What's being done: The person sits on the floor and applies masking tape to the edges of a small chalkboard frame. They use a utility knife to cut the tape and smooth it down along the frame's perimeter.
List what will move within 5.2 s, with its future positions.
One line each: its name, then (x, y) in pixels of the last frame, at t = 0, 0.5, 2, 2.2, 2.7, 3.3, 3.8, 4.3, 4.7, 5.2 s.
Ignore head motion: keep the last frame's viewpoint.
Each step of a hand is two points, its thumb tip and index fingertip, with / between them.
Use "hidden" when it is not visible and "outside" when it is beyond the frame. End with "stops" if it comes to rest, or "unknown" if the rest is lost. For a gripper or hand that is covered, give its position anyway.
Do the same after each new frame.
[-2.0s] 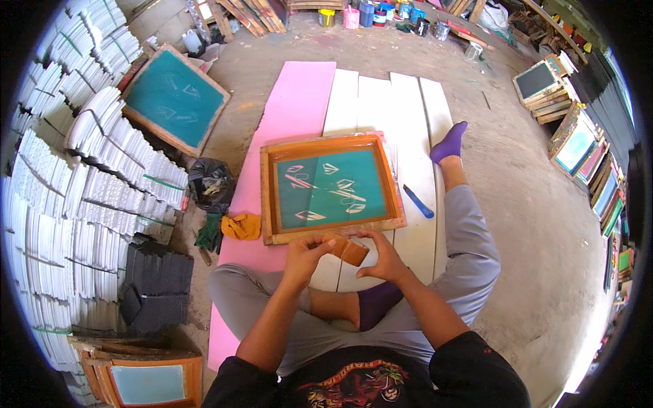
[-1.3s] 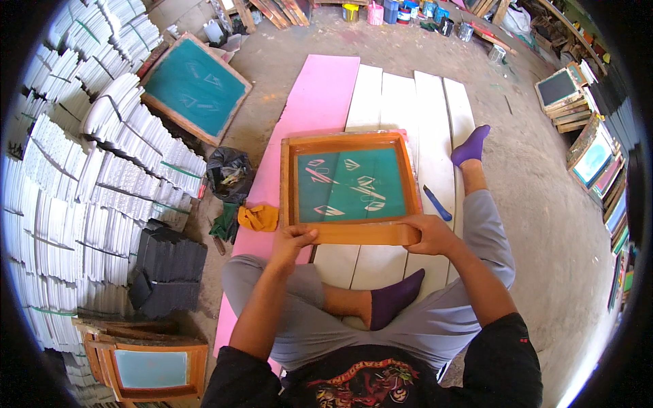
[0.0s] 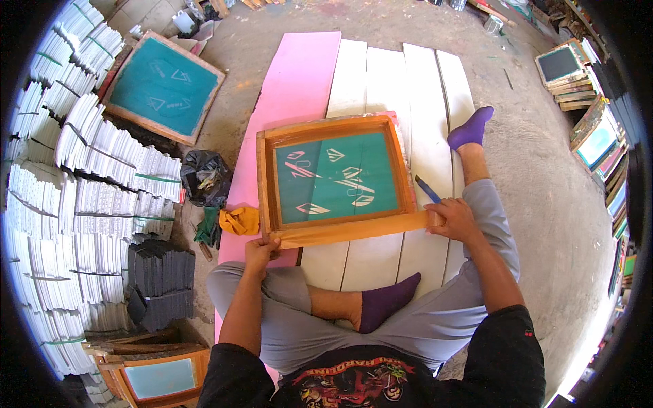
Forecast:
blue utility knife: (428, 190) (428, 190) (428, 190) (425, 188) (422, 185) (422, 222) (416, 223) stops
right hand: (429, 233)/(430, 209) (427, 229)/(427, 210) (411, 234)/(415, 211) (428, 199)/(435, 188) (430, 198)/(436, 187) (423, 236)/(427, 217) (414, 238)/(422, 221) stops

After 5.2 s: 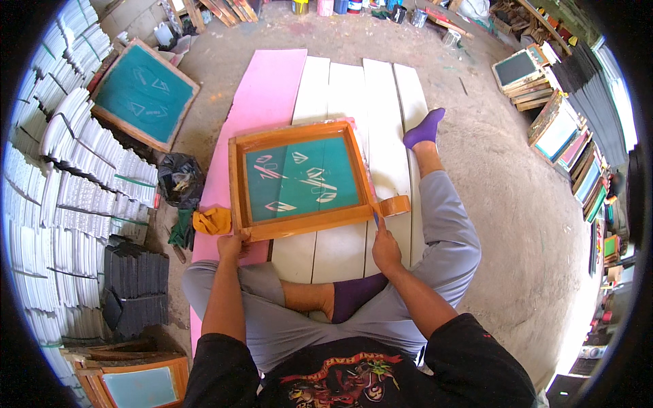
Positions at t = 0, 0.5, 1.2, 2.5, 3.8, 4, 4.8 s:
roll of brown tape: (397, 205) (397, 205) (388, 207) (392, 154) stops
blue utility knife: (377, 219) (377, 229) (392, 195) (386, 176) stops
strip of brown tape: (308, 222) (309, 221) (311, 219) (297, 210) stops
left hand: (247, 232)/(244, 237) (247, 230)/(246, 235) (240, 226)/(237, 230) (265, 202)/(256, 204) (235, 212)/(233, 212) (233, 213)/(232, 213) (233, 218)/(233, 220)
right hand: (378, 235)/(384, 216) (379, 242)/(384, 227) (390, 202)/(397, 197) (334, 203)/(333, 185) (379, 199)/(379, 195) (377, 197)/(377, 194) (374, 198)/(374, 190)

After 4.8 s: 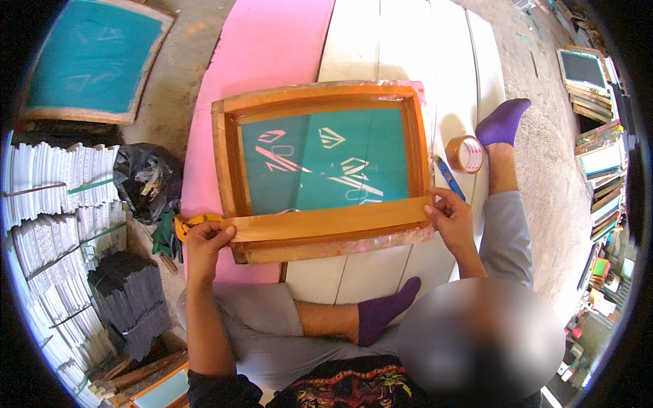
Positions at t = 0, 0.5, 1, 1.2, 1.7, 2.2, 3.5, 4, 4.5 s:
strip of brown tape: (329, 220) (329, 225) (330, 226) (333, 224) (331, 228) (332, 236) (333, 239) stops
left hand: (231, 227)/(231, 229) (241, 229)/(231, 224) (237, 232)/(229, 229) (243, 234)/(234, 233) (242, 243)/(238, 236) (247, 245)/(245, 238) (244, 246)/(245, 242) (244, 248)/(243, 245) (244, 249)/(239, 247)
right hand: (428, 208)/(430, 195) (429, 213)/(429, 209) (424, 217)/(425, 210) (431, 212)/(431, 208) (423, 217)/(422, 212) (421, 223)/(419, 218) (420, 227)/(418, 225) stops

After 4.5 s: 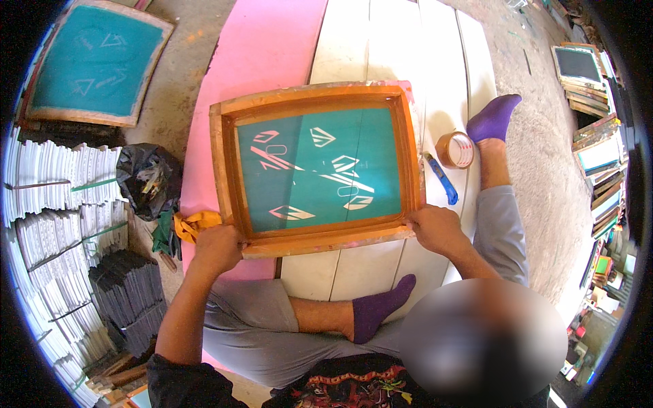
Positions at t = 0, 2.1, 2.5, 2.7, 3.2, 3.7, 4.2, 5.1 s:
strip of brown tape: (326, 239) (342, 233) (334, 227) (329, 224) (324, 225) (302, 231) (334, 228) (313, 225)
left hand: (240, 247)/(236, 245) (292, 254)/(308, 232) (273, 246)/(300, 231) (272, 242)/(294, 228) (255, 255)/(269, 229) (363, 213)/(339, 183) (345, 236)/(315, 191) (255, 246)/(230, 227)
right hand: (414, 225)/(414, 224) (401, 239)/(400, 220) (400, 233)/(401, 221) (404, 231)/(402, 219) (415, 238)/(407, 222) (369, 205)/(385, 174) (364, 233)/(374, 188) (316, 245)/(316, 220)

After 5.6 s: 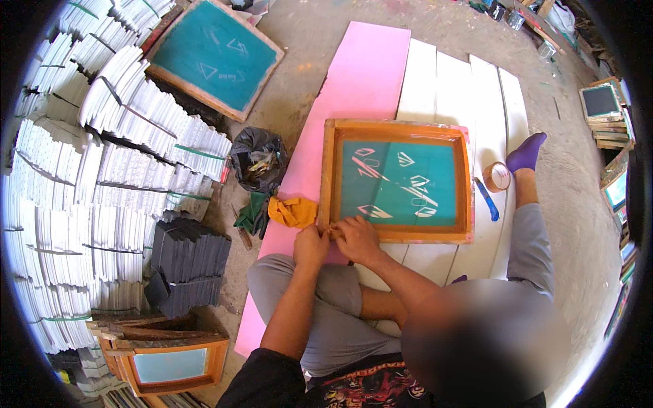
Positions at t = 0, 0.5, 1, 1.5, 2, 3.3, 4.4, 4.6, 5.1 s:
strip of brown tape: (394, 236) (394, 237) (394, 236) (394, 236) (395, 235) (391, 228) (399, 233) (409, 224) (420, 221)
left hand: (327, 232)/(318, 233) (326, 230)/(319, 230) (325, 226)/(316, 231) (328, 227)/(315, 225) (328, 222)/(315, 224) (341, 236)/(337, 223) (342, 235)/(342, 229) (354, 243)/(351, 234) (345, 253)/(345, 236)
right hand: (340, 236)/(338, 226) (335, 238)/(335, 227) (335, 239)/(336, 226) (338, 248)/(336, 229) (338, 250)/(336, 228) (448, 236)/(447, 226) (451, 228)/(449, 219) (455, 212)/(452, 200) (430, 206)/(450, 202)

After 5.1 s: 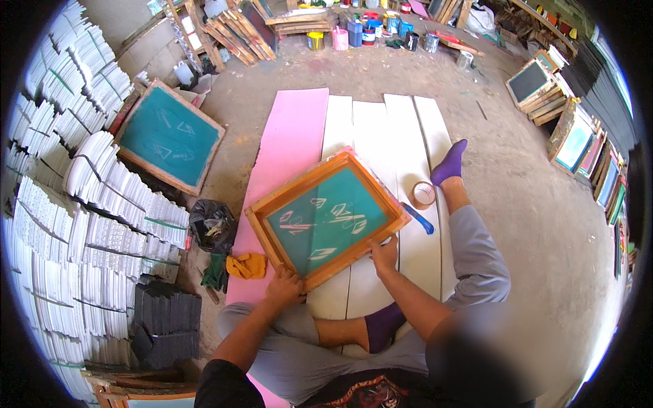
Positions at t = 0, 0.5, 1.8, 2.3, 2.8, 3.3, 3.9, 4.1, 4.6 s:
roll of brown tape: (422, 195) (422, 195) (383, 222) (377, 225) (371, 232) (367, 238) (365, 243) (367, 244) (369, 268)
strip of brown tape: (356, 253) (369, 223) (399, 280) stops
left hand: (302, 295)/(298, 281) (340, 288)/(330, 267) (359, 242)/(365, 234) (354, 245)/(359, 240) (351, 241)/(355, 246) (349, 245)/(352, 249) (352, 251)/(344, 247) (356, 249)/(347, 242) (353, 263)/(349, 264)
right hand: (371, 239)/(391, 231) (360, 238)/(374, 221) (392, 245)/(395, 231) (385, 249)/(388, 234) (379, 253)/(382, 240) (376, 256)/(379, 243) (372, 260)/(376, 246) (372, 262)/(375, 247) (370, 288)/(374, 263)

